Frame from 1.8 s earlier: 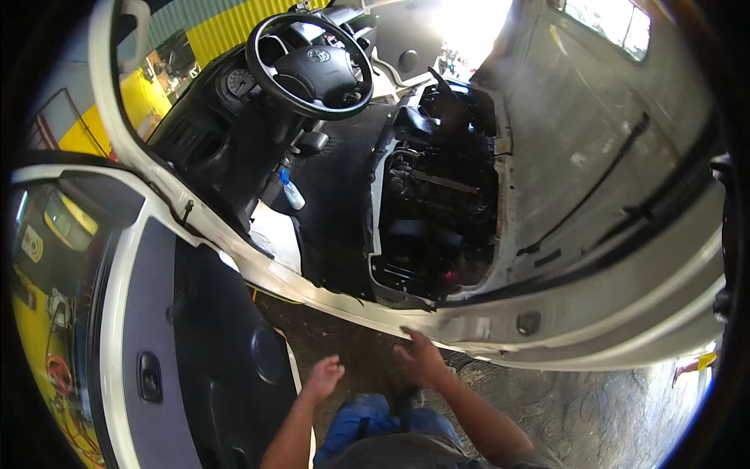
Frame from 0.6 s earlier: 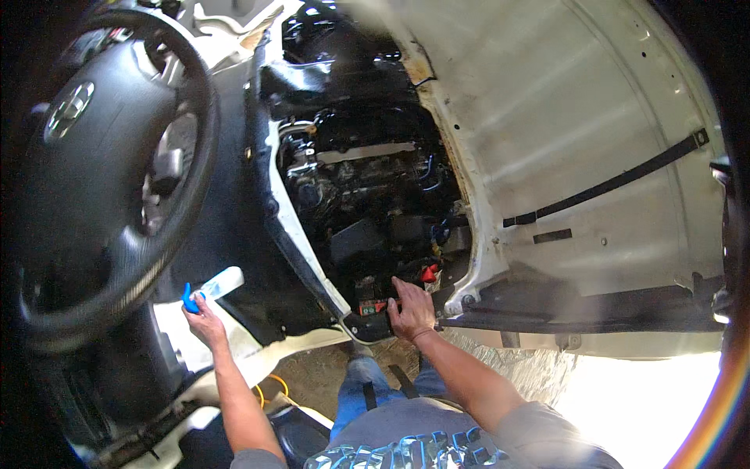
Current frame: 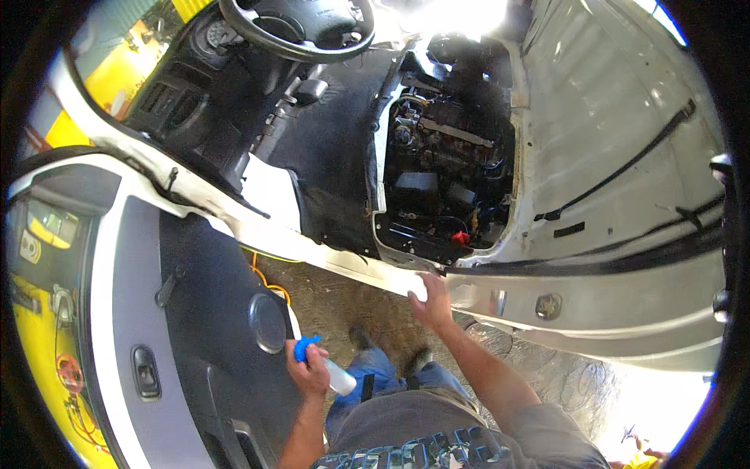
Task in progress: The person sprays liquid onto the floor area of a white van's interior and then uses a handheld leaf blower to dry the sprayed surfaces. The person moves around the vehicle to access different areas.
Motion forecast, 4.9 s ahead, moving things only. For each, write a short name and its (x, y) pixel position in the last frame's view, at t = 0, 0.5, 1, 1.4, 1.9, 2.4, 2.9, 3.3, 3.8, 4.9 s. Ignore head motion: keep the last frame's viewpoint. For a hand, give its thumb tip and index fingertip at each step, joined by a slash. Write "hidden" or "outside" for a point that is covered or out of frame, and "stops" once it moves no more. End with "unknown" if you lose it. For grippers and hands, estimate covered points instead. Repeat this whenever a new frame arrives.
white spray bottle with blue trigger: (328, 369) (376, 442) outside outside (563, 465) (643, 429) (655, 418) (664, 396) (701, 363) (709, 266)
left hand: (311, 345)/(310, 343) (378, 378)/(377, 377) (413, 416)/(409, 415) (436, 419)/(433, 416) (535, 432)/(531, 429) (619, 413)/(617, 411) (635, 404)/(633, 402) (641, 394)/(638, 393) (688, 366)/(686, 365) (694, 269)/(691, 269)
right hand: (411, 294)/(421, 273) (458, 434)/(465, 432) outside outside outside outside (594, 468)/outside (657, 432)/(654, 433) (649, 420)/(645, 424) (696, 312)/(694, 314)

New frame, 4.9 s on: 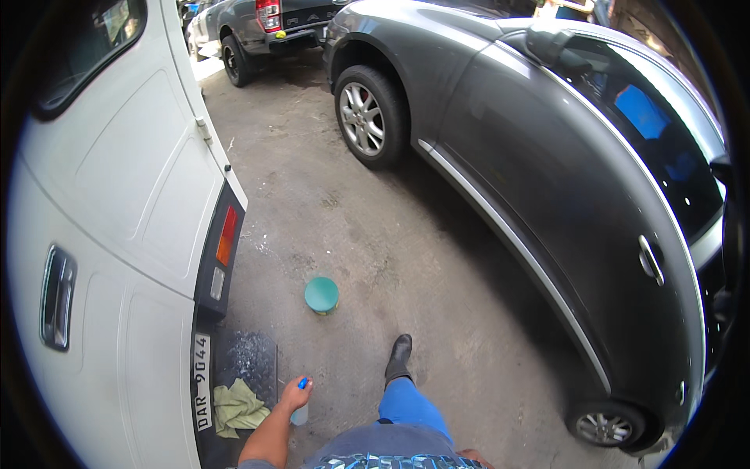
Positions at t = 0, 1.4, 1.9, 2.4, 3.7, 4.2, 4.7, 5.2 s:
white spray bottle with blue trigger: (300, 403) (231, 179) (182, 182) (138, 174) (73, 184) (64, 194) (56, 198) (50, 199)
left hand: (313, 384)/(311, 383) (233, 172)/(232, 178) (184, 179)/(182, 180) (135, 173)/(136, 177) (73, 183)/(73, 185) (64, 192)/(64, 194) (55, 198)/(54, 201) (45, 204)/(47, 205)
right hand: (454, 449)/(456, 449) (300, 119)/(306, 123) (227, 124)/(232, 128) (184, 131)/(190, 131) (97, 169)/(103, 171) (92, 172)/(97, 172) (92, 172)/(95, 172) (84, 179)/(87, 179)

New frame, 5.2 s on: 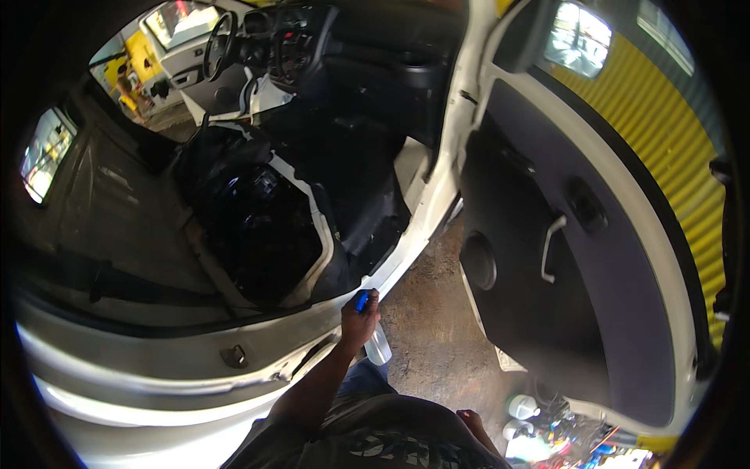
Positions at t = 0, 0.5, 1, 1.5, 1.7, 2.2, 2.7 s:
white spray bottle with blue trigger: (373, 332) (389, 281) (413, 281) (441, 370) (450, 394) (514, 446) (522, 439)
left hand: (376, 293)/(377, 300) (390, 263)/(388, 263) (426, 269)/(422, 260) (457, 366)/(452, 358) (466, 396)/(458, 386) (518, 447)/(517, 440) (522, 438)/(523, 435)
right hand: (451, 415)/(454, 416) (402, 312)/(406, 297) (402, 322)/(404, 307) (429, 419)/(436, 419) (425, 440)/(424, 441) outside outside

